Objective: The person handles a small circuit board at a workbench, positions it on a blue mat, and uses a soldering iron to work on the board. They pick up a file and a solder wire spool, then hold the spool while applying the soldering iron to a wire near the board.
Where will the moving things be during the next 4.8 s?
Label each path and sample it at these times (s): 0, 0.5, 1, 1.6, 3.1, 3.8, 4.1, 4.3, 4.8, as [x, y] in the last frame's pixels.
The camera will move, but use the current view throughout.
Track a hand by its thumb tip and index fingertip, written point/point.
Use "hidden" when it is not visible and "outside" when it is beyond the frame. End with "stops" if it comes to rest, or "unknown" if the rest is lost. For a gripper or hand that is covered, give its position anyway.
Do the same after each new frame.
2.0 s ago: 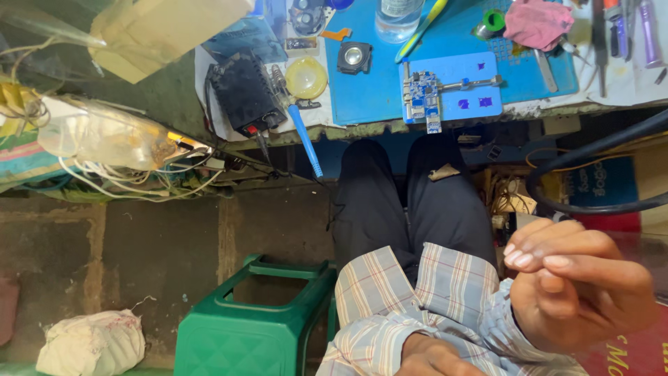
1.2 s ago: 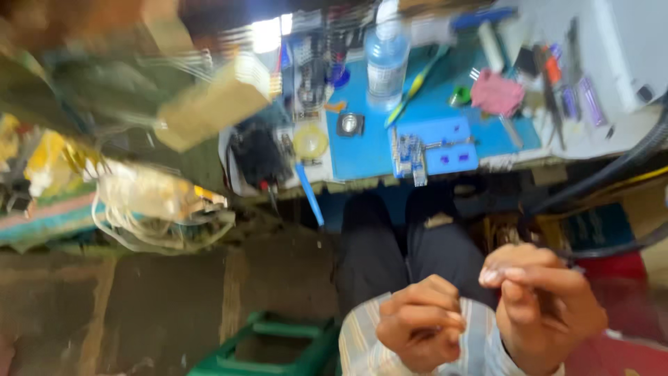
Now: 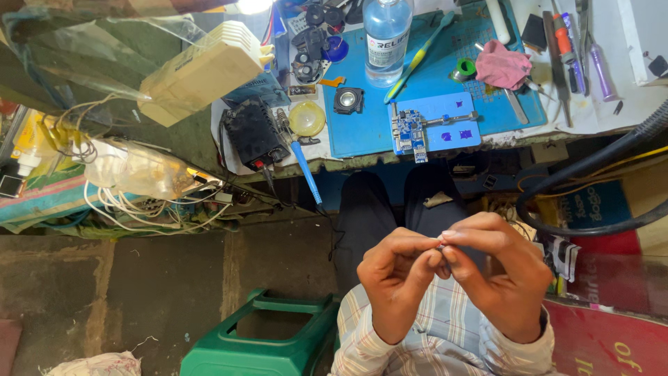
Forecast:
blue-handled soldering iron: [297, 151] [297, 151] [297, 151] [297, 151] [571, 191] [553, 199] [553, 206] [547, 213] [549, 213]
green solder wire spool: [466, 69] [466, 69] [466, 69] [466, 69] [466, 69] [451, 74] [446, 76] [430, 152] [361, 195]
tiny metal component: [440, 245] [437, 243] [435, 240] hidden hidden hidden hidden [360, 135] [360, 135]
left hand: [432, 252]/[436, 242] [433, 248]/[434, 237] [433, 245]/[431, 234] [401, 280]/[398, 279] [357, 139]/[352, 124] [452, 82]/[470, 65] [437, 95]/[437, 76] [408, 163]/[413, 147] [353, 213]/[352, 190]
right hand: [448, 249]/[454, 233] [450, 245]/[451, 232] [454, 239]/[451, 231] [372, 201]/[366, 180] [582, 246]/[586, 231] [586, 232]/[565, 224] [582, 238]/[564, 230] [573, 240]/[559, 231] [576, 235]/[562, 235]

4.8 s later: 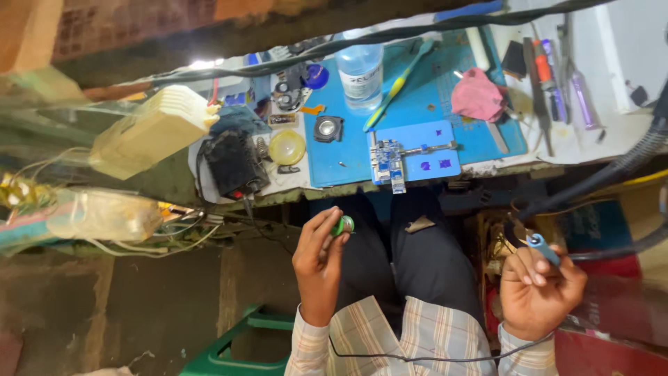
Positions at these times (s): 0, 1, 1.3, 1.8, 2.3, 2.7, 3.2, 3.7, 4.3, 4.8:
blue-handled soldering iron: [536, 241] [494, 271] [496, 272] [441, 205] [467, 179] stops
green solder wire spool: [342, 225] [321, 161] stops
flat metal file: [539, 94] [539, 94] [539, 94] [539, 94] [535, 94] [538, 108] [527, 139] [497, 174] [520, 151] [509, 132]
left hand: [340, 237]/[338, 215] [327, 167]/[319, 160] [342, 183]/[328, 172] [453, 219]/[463, 216] [475, 179]/[488, 181] [472, 178]/[479, 188] [473, 177]/[480, 193] [471, 182]/[478, 194] [471, 181]/[474, 191] [471, 182]/[472, 187]
right hand: [569, 260]/[553, 260] [514, 313]/[518, 299] [507, 314]/[518, 293] [475, 243]/[479, 232] [528, 132]/[543, 121] [519, 135]/[538, 129] [534, 165]/[529, 170] [499, 207]/[488, 213] [524, 186]/[512, 198] [519, 173]/[513, 185]

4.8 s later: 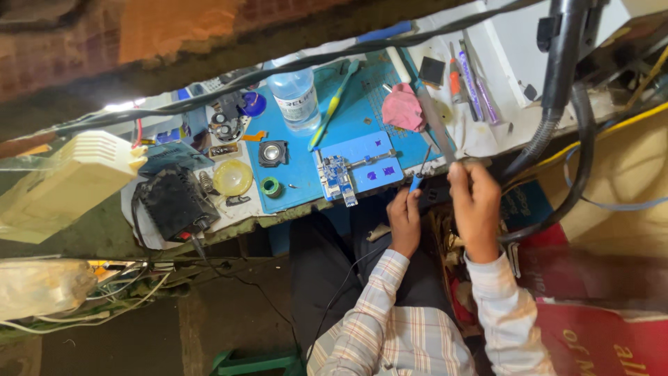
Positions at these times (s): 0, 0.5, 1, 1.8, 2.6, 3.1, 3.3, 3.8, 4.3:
flat metal file: [439, 134] [435, 164] [442, 161] [460, 177] [439, 182] [448, 161] [440, 177] [453, 165] [467, 142]
right hand: [455, 168]/[453, 180] [447, 192]/[443, 204] [456, 191]/[450, 205] [465, 203]/[456, 212] [449, 203]/[440, 212] [462, 193]/[454, 206] [453, 208]/[446, 219] [467, 197]/[460, 209] [474, 172]/[464, 185]

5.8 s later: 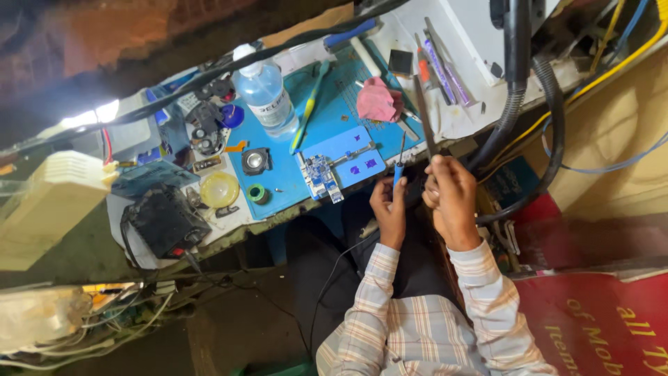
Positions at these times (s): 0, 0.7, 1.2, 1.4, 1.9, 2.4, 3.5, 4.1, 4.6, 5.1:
flat metal file: [425, 119] [412, 138] [414, 150] [413, 141] [412, 145] [426, 150] [408, 138] [427, 157] [408, 135] [441, 149]
right hand: [436, 151]/[428, 166] [425, 165]/[422, 181] [426, 171]/[420, 184] [425, 168]/[420, 182] [422, 165]/[417, 179] [437, 169]/[429, 183] [417, 154]/[411, 172] [439, 173]/[430, 190] [418, 155]/[413, 172] [447, 166]/[436, 182]

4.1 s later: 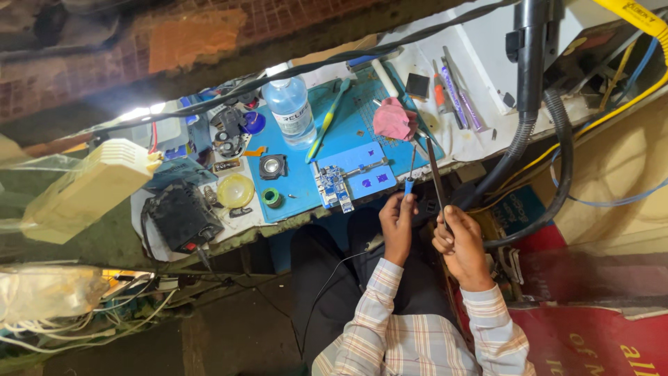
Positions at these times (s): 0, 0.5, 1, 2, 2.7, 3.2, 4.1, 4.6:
flat metal file: [435, 178] [418, 155] [450, 171] [423, 160] [420, 167] [439, 173] [430, 172] [426, 160]
right hand: [446, 194]/[436, 210] [427, 175]/[421, 191] [454, 188]/[443, 202] [434, 180]/[428, 195] [432, 184]/[424, 200] [448, 192]/[439, 206] [441, 192]/[437, 207] [441, 183]/[436, 198]

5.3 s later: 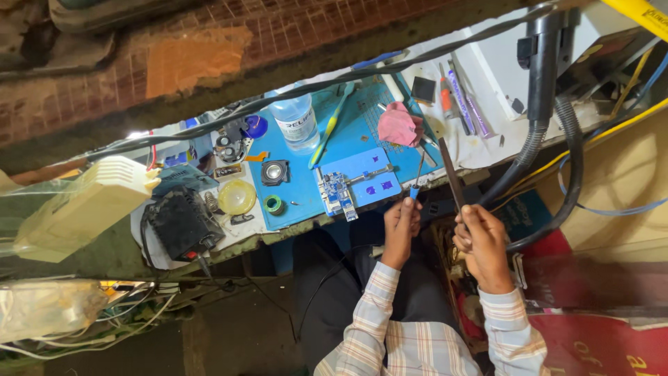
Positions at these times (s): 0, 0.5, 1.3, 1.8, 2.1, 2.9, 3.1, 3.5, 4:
flat metal file: [452, 178] [433, 176] [431, 179] [430, 170] [434, 172] [439, 175] [431, 164] [436, 176] [430, 174]
right hand: [465, 201]/[460, 215] [447, 198]/[441, 213] [441, 184]/[435, 204] [437, 179]/[433, 197] [439, 180]/[434, 199] [442, 177]/[437, 196] [437, 167]/[431, 186] [445, 184]/[436, 203] [441, 195]/[436, 211]

